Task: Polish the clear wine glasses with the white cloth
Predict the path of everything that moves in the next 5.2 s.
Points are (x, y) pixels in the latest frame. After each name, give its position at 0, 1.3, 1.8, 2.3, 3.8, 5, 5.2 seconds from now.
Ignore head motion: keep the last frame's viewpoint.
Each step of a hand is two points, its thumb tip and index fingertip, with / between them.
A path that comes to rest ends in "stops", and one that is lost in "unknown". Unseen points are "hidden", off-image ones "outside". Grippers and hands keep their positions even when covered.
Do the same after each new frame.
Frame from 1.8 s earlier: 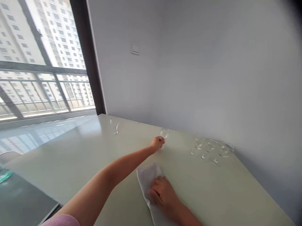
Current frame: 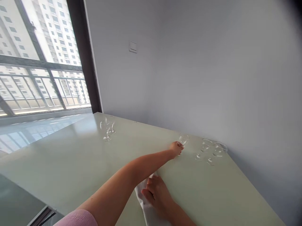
clear wine glass: (204, 149) (204, 149) (205, 149) (177, 144) (91, 147) (89, 145) (89, 145)
clear wine glass: (217, 153) (217, 153) (217, 153) (217, 153) (215, 155) (95, 161) (97, 161)
right hand: (144, 189)/(151, 198) (186, 162)/(184, 166) (193, 154)/(194, 152) (167, 150)/(167, 148) (208, 162)/(215, 161) (113, 177)/(111, 173) (123, 175)/(121, 176)

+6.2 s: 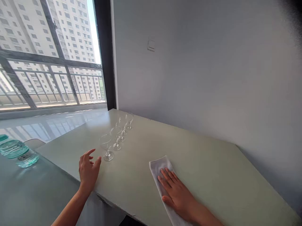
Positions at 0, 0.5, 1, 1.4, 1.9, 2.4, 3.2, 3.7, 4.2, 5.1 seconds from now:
white cloth: (166, 185) (163, 142) (235, 162) (256, 206) (152, 199) (180, 157) (202, 187) (184, 158) (185, 164) (186, 179)
clear wine glass: (106, 147) (106, 147) (106, 147) (106, 147) (106, 147) (106, 147) (107, 149) (152, 138) (165, 150) (174, 161)
left hand: (100, 156)/(95, 150) (136, 184)/(137, 178) unknown
right hand: (164, 198)/(159, 177) (158, 141)/(158, 136) (227, 157)/(230, 155) (241, 196)/(244, 188) (146, 205)/(144, 179) (173, 155)/(174, 147) (195, 186)/(191, 177) (191, 151)/(186, 152) unknown

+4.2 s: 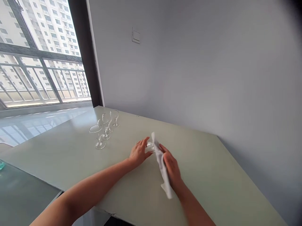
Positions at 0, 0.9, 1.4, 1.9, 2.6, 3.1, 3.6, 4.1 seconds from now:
white cloth: (166, 158) (165, 172) (164, 169) (163, 173) (174, 153) (164, 161) (165, 154) (148, 167)
clear wine glass: (151, 145) (157, 155) (160, 154) (156, 156) (150, 142) (159, 156) (158, 155) (164, 148)
left hand: (149, 151)/(148, 138) (154, 158)/(158, 149) (153, 156)/(156, 146) (151, 159)/(151, 156) (147, 148)/(145, 151) (153, 161)/(153, 160) (151, 159)/(156, 152) (158, 158)/(158, 149)

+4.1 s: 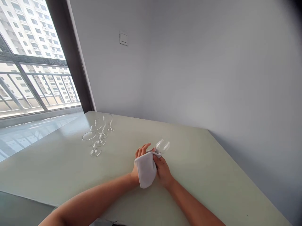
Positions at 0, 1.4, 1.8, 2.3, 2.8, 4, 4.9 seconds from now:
white cloth: (146, 168) (149, 175) (156, 168) (156, 168) (156, 168) (161, 172) (150, 160)
clear wine glass: (92, 143) (92, 143) (92, 143) (92, 143) (92, 143) (93, 145) (153, 155)
clear wine glass: (161, 147) (133, 140) (149, 142) (204, 136) stops
left hand: (156, 158)/(155, 149) (143, 143)/(135, 135) (150, 154)/(145, 140) (150, 161)/(153, 154) (150, 162)/(153, 155) (101, 145)/(100, 144) (146, 151)/(146, 149)
right hand: (154, 155)/(150, 155) (153, 158)/(156, 157) (152, 146)/(151, 147) (198, 141)/(197, 143) (198, 142)/(199, 142) (163, 151)/(165, 148) (150, 160)/(149, 158)

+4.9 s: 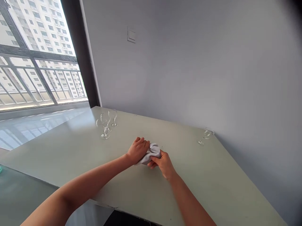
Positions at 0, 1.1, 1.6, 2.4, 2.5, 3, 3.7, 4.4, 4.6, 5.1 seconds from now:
white cloth: (151, 154) (148, 163) (166, 143) (163, 147) (162, 146) (153, 161) (151, 156) (150, 160) (146, 164) (151, 166)
clear wine glass: (154, 151) (149, 154) (141, 144) (166, 141) (167, 139) (156, 141) (147, 138) (144, 135) (140, 132) (161, 134)
left hand: (147, 147)/(148, 145) (142, 155)/(141, 157) (140, 147)/(136, 151) (156, 147)/(159, 143) (157, 147)/(161, 141) (159, 147)/(162, 144) (152, 142)/(151, 144) (150, 141)/(146, 136) (148, 137)/(143, 133) (153, 147)/(153, 139)
right hand: (150, 155)/(150, 153) (151, 165)/(149, 164) (162, 154)/(158, 152) (169, 145)/(163, 143) (165, 146)/(161, 144) (159, 148)/(155, 149) (155, 158)/(149, 154) (157, 149)/(148, 155) (153, 151)/(152, 156) (160, 143)/(161, 146)

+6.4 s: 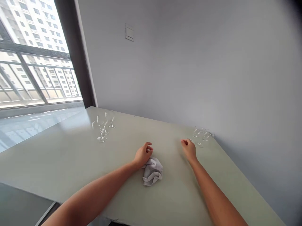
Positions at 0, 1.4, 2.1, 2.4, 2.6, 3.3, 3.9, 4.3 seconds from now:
white cloth: (152, 171) (150, 169) (156, 158) (155, 166) (154, 167) (160, 170) (161, 166) (155, 169)
clear wine glass: (99, 131) hidden (150, 147) (153, 155) (154, 155) (158, 157) (158, 155) (156, 159)
right hand: (181, 141)/(181, 143) (160, 155)/(160, 158) (161, 157)/(158, 149) (155, 166)/(151, 160) (153, 167)/(151, 164) (163, 163)/(161, 165) (164, 160)/(160, 159) (159, 171)/(157, 168)

